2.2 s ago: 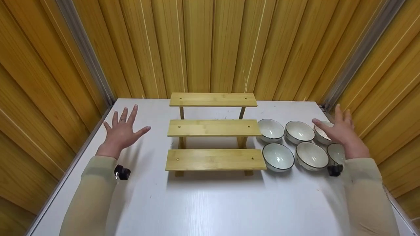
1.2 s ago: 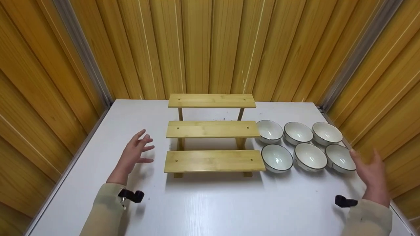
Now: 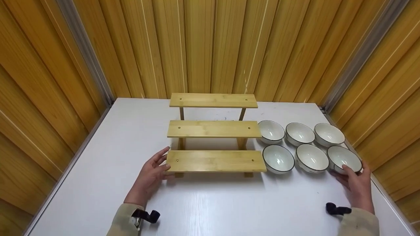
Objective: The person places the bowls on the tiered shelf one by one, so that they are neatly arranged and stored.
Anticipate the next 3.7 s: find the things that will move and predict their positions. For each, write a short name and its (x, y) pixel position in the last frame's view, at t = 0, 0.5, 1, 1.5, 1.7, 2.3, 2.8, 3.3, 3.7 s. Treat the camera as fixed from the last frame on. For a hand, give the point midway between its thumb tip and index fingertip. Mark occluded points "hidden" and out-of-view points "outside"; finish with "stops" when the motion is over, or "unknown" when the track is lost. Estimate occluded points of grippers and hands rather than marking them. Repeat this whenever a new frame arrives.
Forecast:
white ceramic bowl with dark rim: (344, 161) (344, 161) (344, 160) (348, 157) (347, 154) (343, 146) (339, 136) (320, 120) (297, 109)
right hand: (355, 163) (355, 165) (356, 164) (361, 162) (361, 160) (358, 150) (352, 139) (334, 122) (311, 109)

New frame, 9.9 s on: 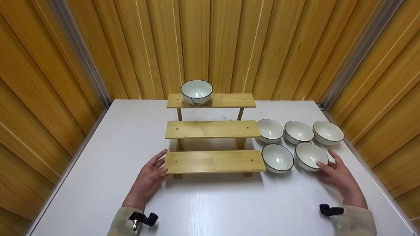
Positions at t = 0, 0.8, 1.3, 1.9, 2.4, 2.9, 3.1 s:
white ceramic bowl with dark rim: (311, 157) (311, 157) (312, 157) (317, 151) (319, 141) (313, 125) (307, 119)
right hand: (327, 159) (323, 157) (324, 157) (328, 153) (332, 142) (325, 127) (319, 119)

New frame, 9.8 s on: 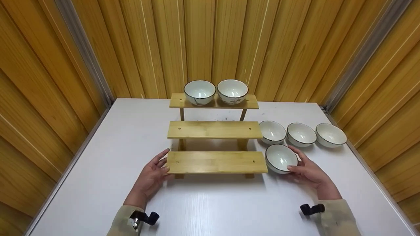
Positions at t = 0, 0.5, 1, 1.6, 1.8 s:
white ceramic bowl with dark rim: (282, 159) (289, 152) (288, 142) (272, 131) (262, 127)
right hand: (290, 159) (299, 152) (298, 143) (281, 130) (272, 126)

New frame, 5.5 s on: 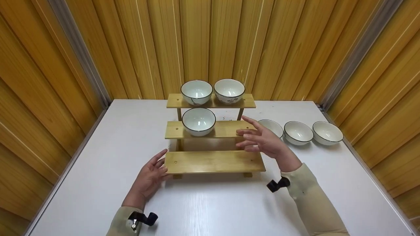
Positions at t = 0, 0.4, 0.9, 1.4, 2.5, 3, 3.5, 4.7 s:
white ceramic bowl with dark rim: (327, 133) (327, 133) (327, 133) (327, 133) (327, 133) (327, 133) (327, 133) (333, 126)
right hand: (247, 128) (272, 131) (305, 134) (328, 138) (338, 138) (338, 137) (337, 138) (345, 130)

